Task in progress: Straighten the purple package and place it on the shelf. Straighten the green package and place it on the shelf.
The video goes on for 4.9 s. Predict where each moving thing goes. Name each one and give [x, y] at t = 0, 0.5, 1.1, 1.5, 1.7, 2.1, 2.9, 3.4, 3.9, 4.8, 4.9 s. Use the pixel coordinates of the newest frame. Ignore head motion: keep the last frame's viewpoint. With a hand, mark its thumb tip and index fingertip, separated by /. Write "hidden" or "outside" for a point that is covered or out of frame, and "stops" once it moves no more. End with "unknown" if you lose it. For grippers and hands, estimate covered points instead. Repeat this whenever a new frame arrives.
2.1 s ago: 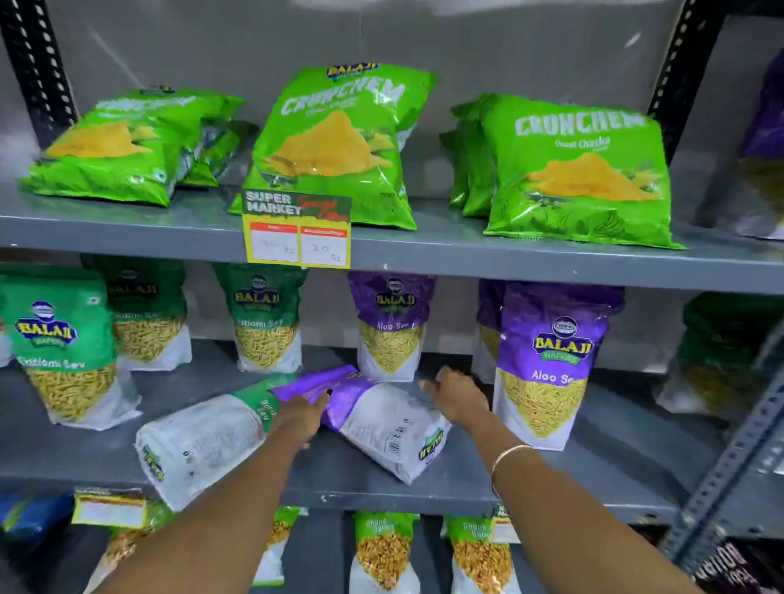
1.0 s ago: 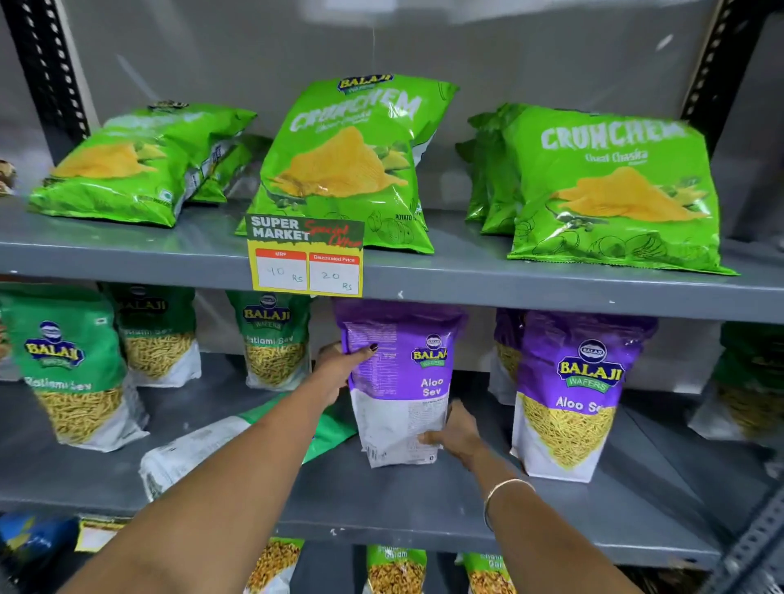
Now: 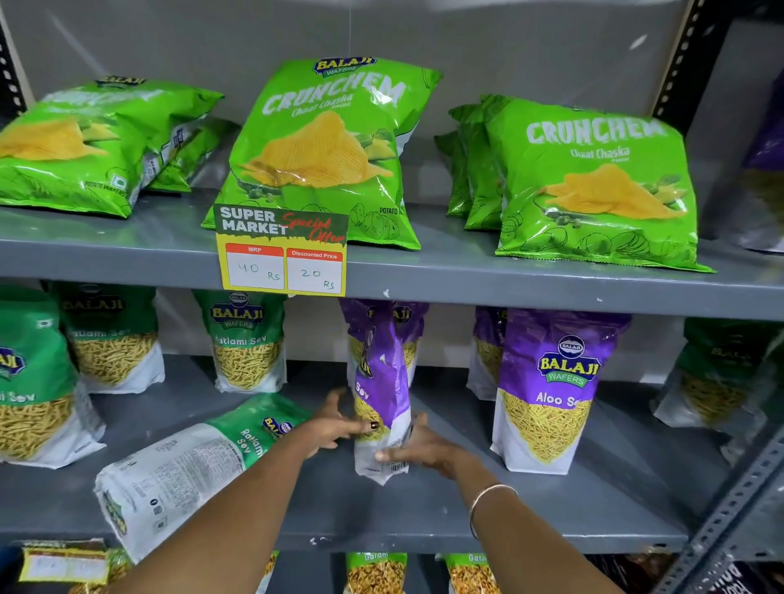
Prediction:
purple Balaji Aloo Sev pouch: [382, 392] [395, 382] [393, 380] [401, 377] stops
green Balaji Ratlami Sev pouch: [202, 469] [202, 469] [202, 469] [202, 469] [204, 472] [158, 473] [191, 375] [182, 375] [202, 381] [224, 372] [223, 372]
left hand: [373, 430]/[358, 404] [371, 421]/[357, 399] [372, 420]/[358, 408] [331, 414]/[319, 407] [223, 417]/[217, 410] [169, 454]/[162, 460] [183, 412]/[182, 390] [173, 433]/[188, 412] [189, 392]/[188, 374] [202, 410]/[191, 395] [203, 411]/[189, 395]
right hand: [372, 461]/[386, 424] [413, 430]/[422, 416] [414, 427]/[413, 408] [438, 457]/[437, 462] [354, 470]/[351, 480] [264, 437]/[247, 443] [250, 369]/[264, 360] [213, 434]/[222, 432] [176, 448]/[237, 412] [238, 415]/[264, 383] [238, 413]/[259, 385]

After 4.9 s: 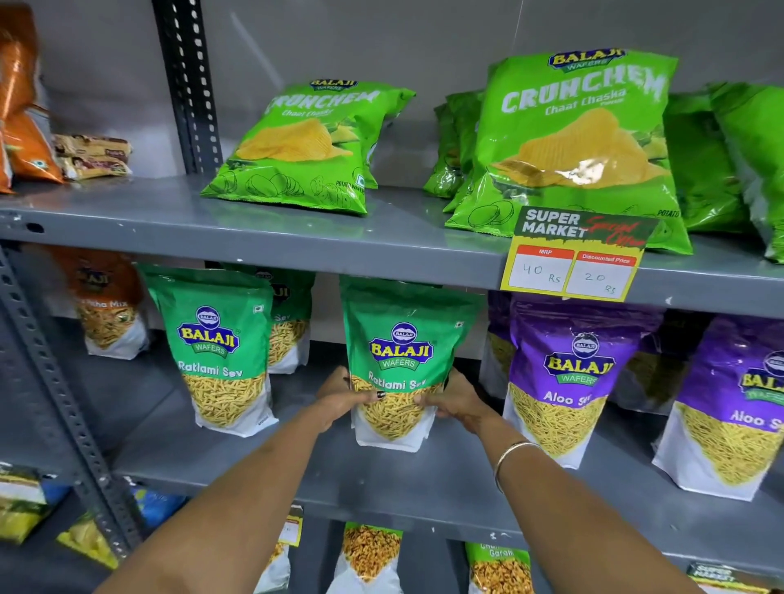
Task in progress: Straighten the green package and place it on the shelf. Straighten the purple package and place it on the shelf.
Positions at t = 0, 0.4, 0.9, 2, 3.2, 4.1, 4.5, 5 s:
green Balaji Ratlami Sev pouch: [399, 364] [403, 360] [403, 360] [403, 360] [399, 370] [395, 401] [380, 412] [380, 412]
green Balaji Ratlami Sev pouch: [214, 352] [214, 352] [229, 348] [227, 382] [200, 395] stops
left hand: [378, 398]/[360, 382] [276, 429]/[254, 436] [196, 394]/[196, 373] [161, 464]/[165, 439] [370, 444]/[355, 419] [361, 477]/[346, 448] [367, 530]/[340, 526] [564, 437]/[516, 405]
right hand: [412, 403]/[421, 377] [378, 437]/[387, 450] [232, 410]/[263, 380] [209, 454]/[258, 414] [406, 445]/[419, 410] [390, 487]/[424, 438] [455, 479]/[494, 448] [579, 443]/[596, 411]

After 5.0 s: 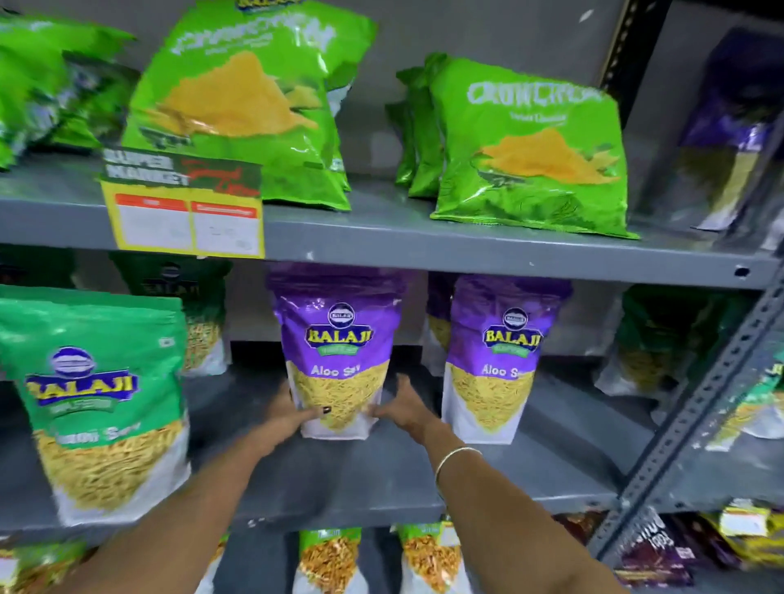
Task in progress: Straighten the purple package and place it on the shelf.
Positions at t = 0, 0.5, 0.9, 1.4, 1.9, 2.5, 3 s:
purple Balaji Aloo Sev pouch: [337, 355] [338, 374] [342, 397] [343, 400] [330, 397] stops
purple Balaji Aloo Sev pouch: [500, 359] [500, 359] [500, 359] [500, 359] [500, 359] [491, 366] [521, 395]
left hand: [336, 409]/[306, 384] [340, 444]/[303, 415] [336, 467]/[301, 429] [316, 508]/[283, 474] [466, 442]/[434, 423] [491, 429]/[459, 415] [519, 462]/[486, 447]
right hand: [361, 413]/[392, 380] [351, 448]/[369, 410] [361, 475]/[376, 432] [369, 471]/[397, 431] [505, 430]/[534, 411] [511, 438]/[506, 410] [542, 476]/[537, 441]

